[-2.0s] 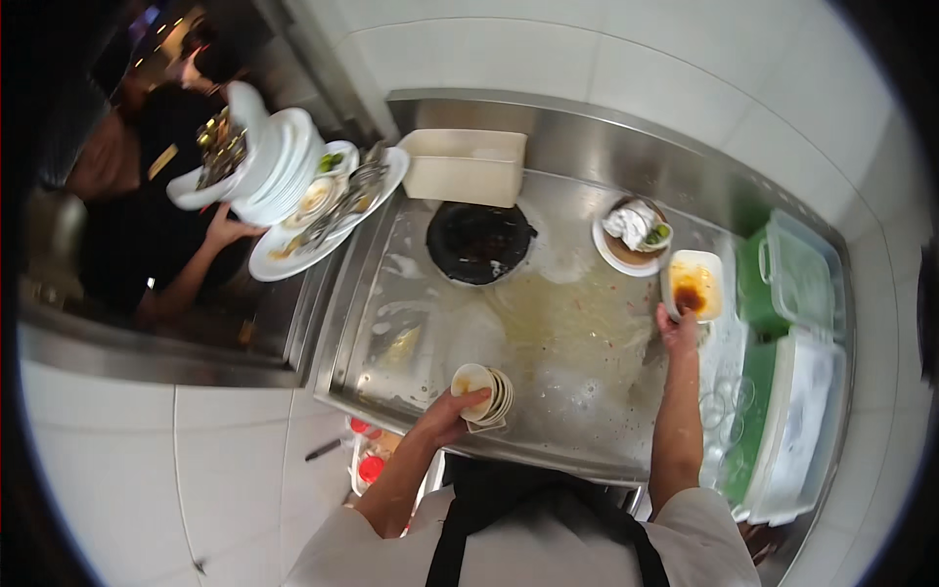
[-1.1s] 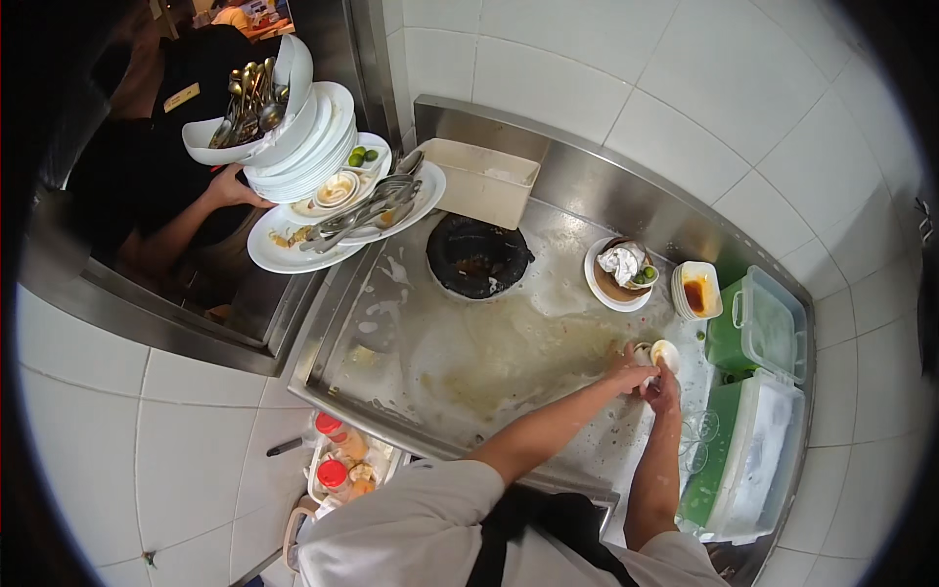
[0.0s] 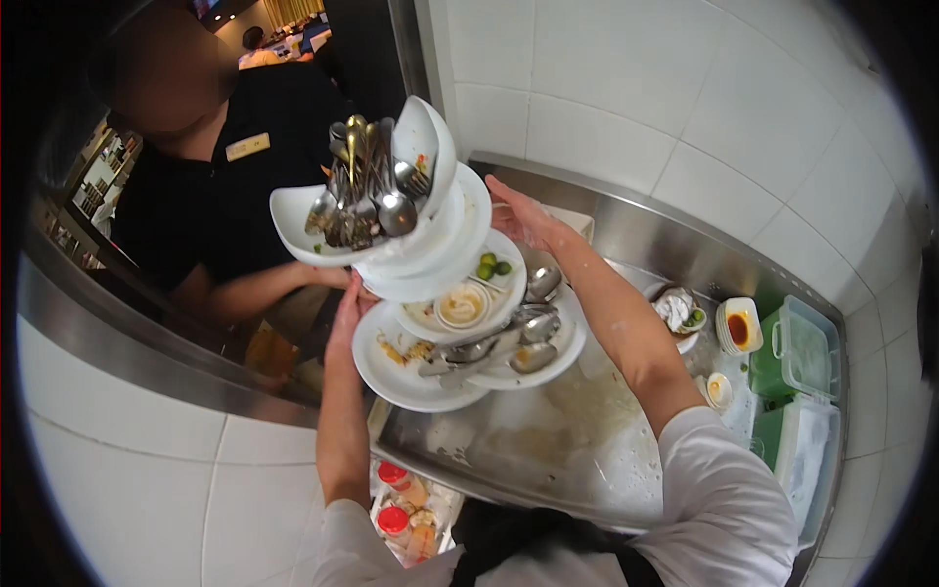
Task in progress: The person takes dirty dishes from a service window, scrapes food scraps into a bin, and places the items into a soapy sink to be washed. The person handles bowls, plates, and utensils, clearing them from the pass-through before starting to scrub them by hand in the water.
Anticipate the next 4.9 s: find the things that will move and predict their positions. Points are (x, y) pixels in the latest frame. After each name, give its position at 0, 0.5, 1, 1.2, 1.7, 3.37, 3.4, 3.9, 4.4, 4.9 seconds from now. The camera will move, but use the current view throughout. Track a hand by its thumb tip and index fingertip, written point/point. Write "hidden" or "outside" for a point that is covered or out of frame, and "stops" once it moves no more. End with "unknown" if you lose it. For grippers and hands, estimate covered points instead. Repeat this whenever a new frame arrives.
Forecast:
stack of white plates and bowls topped with cutlery: (403, 223) (391, 210) (395, 210) (393, 216) (399, 215) (440, 202) (443, 202) (582, 293) (691, 443) (707, 462)
left hand: (359, 267)/(387, 263) (361, 266)/(391, 265) (353, 265)/(381, 262) (353, 267)/(379, 265) (352, 269)/(364, 278) (367, 211)/(394, 213) (371, 209)/(398, 211) (459, 231)/(485, 240) (589, 376)/(591, 369) (639, 413)/(650, 409)
right hand: (494, 180)/(483, 202) (459, 173)/(441, 187) (458, 177)/(444, 196) (458, 176)/(443, 195) (466, 187)/(452, 203) (515, 191)/(497, 205) (519, 191)/(499, 207) (658, 282)/(629, 280) (715, 447)/(712, 411) (702, 483)/(706, 458)

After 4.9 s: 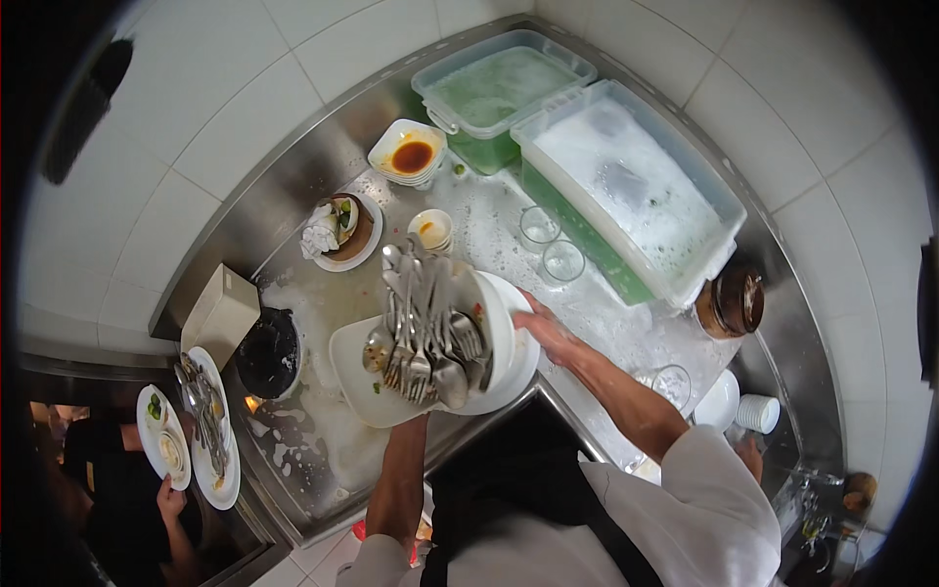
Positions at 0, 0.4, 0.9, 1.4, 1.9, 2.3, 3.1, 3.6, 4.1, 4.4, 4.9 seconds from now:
stack of small sauce dishes: (430, 232) (430, 232) (452, 219) (398, 239) (372, 279) (371, 450) (291, 531) (292, 523) (255, 478) (283, 364) (522, 309)
stack of white plates and bowls topped with cutlery: (448, 338) (462, 316) (465, 316) (458, 312) (464, 221) (434, 209) stops
bunch of spoons and forks: (202, 411) (202, 411) (202, 411) (202, 411) (202, 411) (202, 411) (300, 467) (309, 474) (332, 470) (362, 464) hidden
left hand: (393, 347)/(408, 325) (395, 295)/(399, 293) (461, 231)/(445, 224) (393, 261)/(402, 240) (372, 297)/(359, 278) (386, 449)/(379, 420) (298, 528)/(288, 518) (297, 518)/(288, 507) (266, 472)/(253, 456) (294, 368)/(285, 345) (524, 319)/(521, 304)
right hand: (513, 323)/(503, 293) (536, 321)/(541, 299) (540, 337)/(526, 334) (517, 384)/(517, 365) (498, 260)/(485, 256) (479, 259)/(478, 254) (331, 485)/(308, 438) (347, 493)/(316, 454) (362, 474)/(344, 467) (385, 472)/(374, 464) (392, 480)/(384, 461)

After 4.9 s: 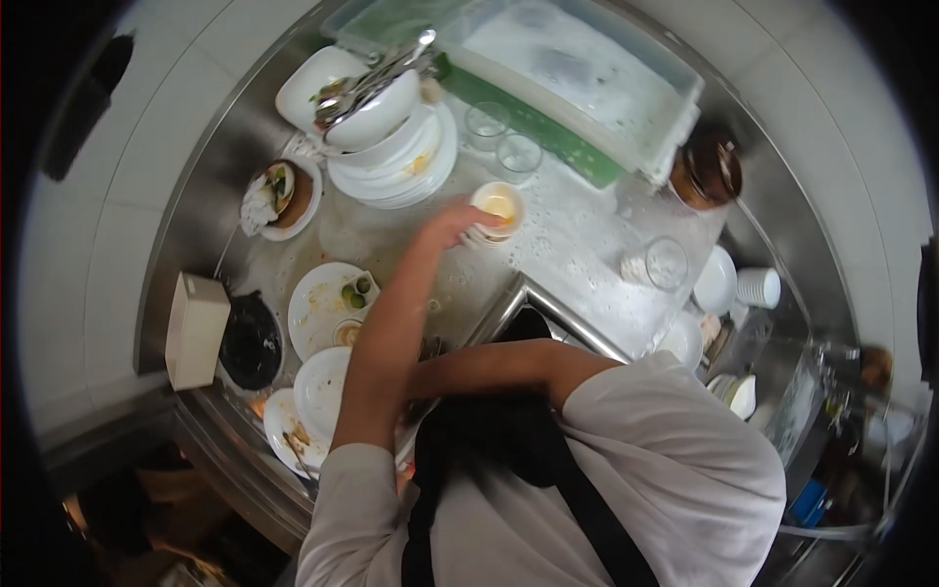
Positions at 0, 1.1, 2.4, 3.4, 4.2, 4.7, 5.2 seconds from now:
stack of small sauce dishes: (494, 211) hidden (516, 185) (516, 185) (516, 185) (516, 185) (539, 207)
bunch of spoons and forks: hidden (380, 414) (388, 368) (767, 366) (764, 340) (756, 340) (756, 340)
left hand: (499, 221)/(493, 208) (300, 461)/(290, 441) (360, 379)/(353, 360) (749, 358)/(746, 358) (770, 360)/(769, 360) (422, 294)/(398, 280) (538, 212)/(495, 183)
right hand: (405, 423)/(393, 406) (407, 405)/(394, 399) (412, 350)/(397, 346) (752, 390)/(761, 377) (739, 358)/(741, 356) (775, 304)/(770, 304) (547, 194)/(554, 192)

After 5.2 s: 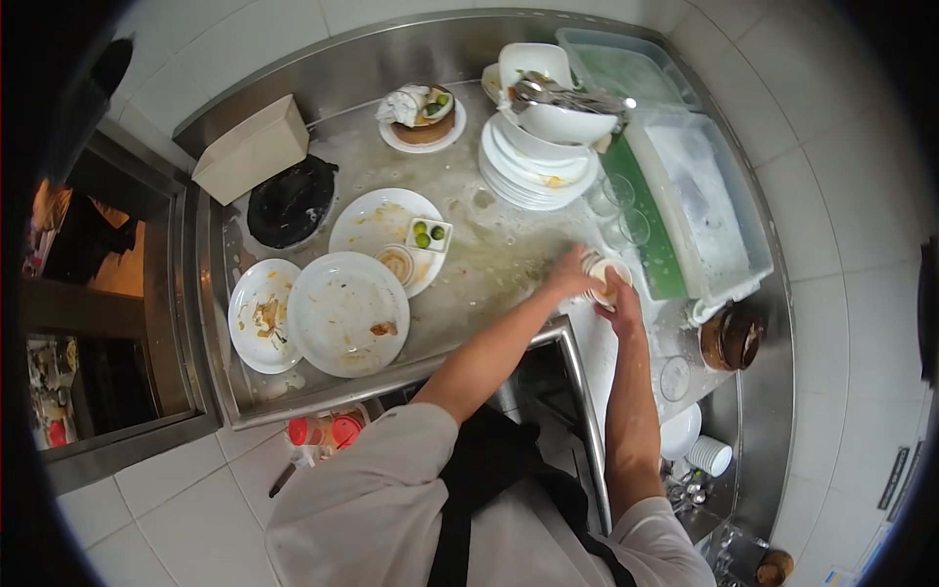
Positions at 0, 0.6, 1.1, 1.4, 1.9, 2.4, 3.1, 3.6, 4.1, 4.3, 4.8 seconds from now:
stack of small sauce dishes: (605, 277) (603, 277) (603, 277) (603, 277) (603, 277) (603, 277) (603, 277) (603, 277) (611, 279) (619, 264) (619, 267)
white plate with food scraps and yellow sauce: (267, 316) (267, 316) (267, 316) (269, 309) (273, 300) (277, 290) (283, 310) (329, 265) (383, 218) (429, 204) (475, 233)
white plate with a brown scrap: (348, 314) (348, 314) (348, 314) (348, 314) (348, 314) (348, 314) (378, 302) (383, 208) (414, 228) (456, 211) (474, 212)
white plate with sauce smears: (386, 239) (386, 239) (386, 239) (386, 239) (386, 239) (386, 239) (386, 239) (386, 239) (412, 243) (452, 225) (455, 208)
small square white dish: (428, 235) (438, 231) (386, 156) (582, 313) (704, 453) (736, 497) stops
round white ramekin with creamy sauce: (395, 264) (394, 242) (314, 270) (572, 315) hidden hidden hidden hidden hidden hidden hidden
small green limes: (427, 233) (435, 229) (293, 172) hidden hidden hidden hidden hidden hidden hidden hidden
left hand: (600, 281)/(581, 239) (376, 244)/(381, 230) (306, 273)/(308, 268) (551, 295)/(550, 286) (599, 433)/(599, 424) (300, 320)/(287, 319) (273, 349)/(273, 350) (283, 288)/(281, 276) (346, 231)/(321, 228) (398, 224)/(378, 211) (446, 260)/(412, 237)
right hand: (617, 272)/(617, 276) (456, 235)/(461, 224) (374, 168)/(390, 157) (578, 314)/(582, 298) (659, 505)/(663, 508) (718, 514)/(717, 513) (428, 282)/(439, 277) (453, 264)/(450, 267) (626, 286)/(625, 293) (628, 254)/(618, 259) (607, 267)/(607, 234)

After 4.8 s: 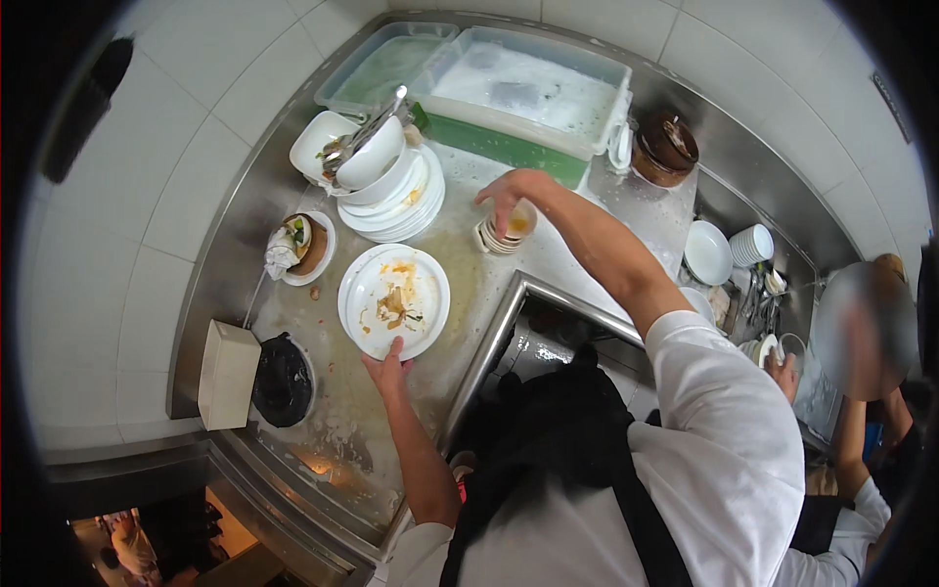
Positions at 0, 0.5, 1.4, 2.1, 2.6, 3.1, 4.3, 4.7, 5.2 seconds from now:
stack of small sauce dishes: (505, 226) (532, 211) (626, 222) (631, 242) stops
white plate with food scraps and yellow sauce: (396, 302) (394, 291) (450, 267) (506, 213) (549, 208) stops
small square white dish: (780, 270) (780, 270) (780, 270) (780, 270) (780, 270) (780, 270) (803, 286) (815, 299) (815, 299)
small round sauce cup with orange residue: (515, 220) (544, 198) (635, 192) (620, 200) (664, 252) (768, 292) (743, 305) stops
small round white sauce cup: hidden hidden hidden (628, 204) (676, 250) (767, 295) (757, 316) stops
left hand: (397, 340)/(366, 343) (354, 307)/(346, 320) (419, 296)/(411, 287) (485, 244)/(473, 238) (604, 247)/(587, 197) (619, 268)/(624, 224) (756, 274)/(756, 263) (770, 281)/(766, 277) (766, 271)/(769, 279)
right hand: (495, 238)/(478, 205) (527, 246)/(489, 234) (622, 200)/(630, 185) (620, 207)/(617, 195) (671, 249)/(665, 240) (777, 302)/(784, 304) (766, 288)/(766, 288) (774, 286)/(772, 285) (785, 286)/(788, 279)

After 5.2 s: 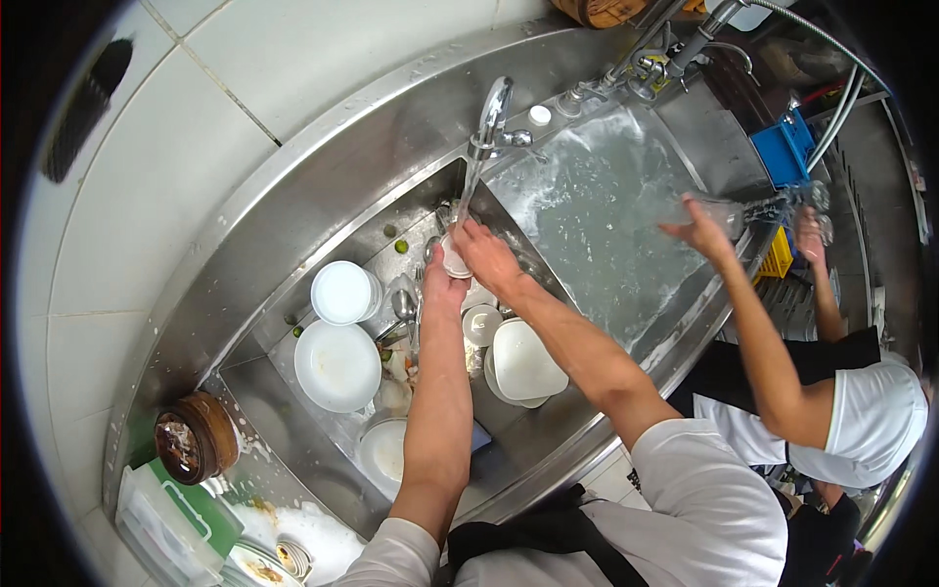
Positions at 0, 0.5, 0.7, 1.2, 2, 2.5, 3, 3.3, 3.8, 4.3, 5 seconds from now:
white plate with food scraps and yellow sauce: (261, 566) (261, 566) (261, 566) (261, 566) (261, 566) (261, 566) (261, 566) (261, 566) (261, 566) (261, 566) (269, 543)
small square white dish: (486, 289) (486, 289) (486, 289) (486, 289) (450, 262) (430, 246) (163, 574) hidden hidden hidden hidden
round white ramekin with creamy sauce: (456, 258) (439, 240) (440, 246) (464, 239) (426, 286) (173, 559) hidden hidden hidden hidden (175, 546)
small round sauce cup with orange residue: (449, 339) (449, 339) (449, 339) (449, 339) (449, 339) (449, 339) (449, 339) (449, 339) (437, 324) (391, 293) hidden
small round white sauce cup: (481, 324) (481, 324) (481, 324) (481, 324) (481, 324) (481, 324) (481, 324) (481, 324) (456, 268) (460, 236) hidden
left hand: (433, 247)/(451, 238) (437, 246)/(425, 238) (448, 237)/(439, 230) (436, 237)/(445, 241) (429, 285)/(428, 281) (169, 563)/(162, 567) (171, 533)/(170, 540) (166, 542)/(161, 535) (426, 334)/(419, 336) (371, 322)/(358, 309) (278, 569)/(283, 570)
right hand: (463, 251)/(456, 234) (457, 258)/(460, 236) (496, 262)/(499, 246) (469, 231)/(471, 218) (469, 268)/(459, 256) (449, 224)/(446, 217) (185, 568)/(169, 549) (392, 307)/(393, 306) (456, 272)/(453, 260) (474, 235)/(469, 225) (247, 575)/(238, 562)

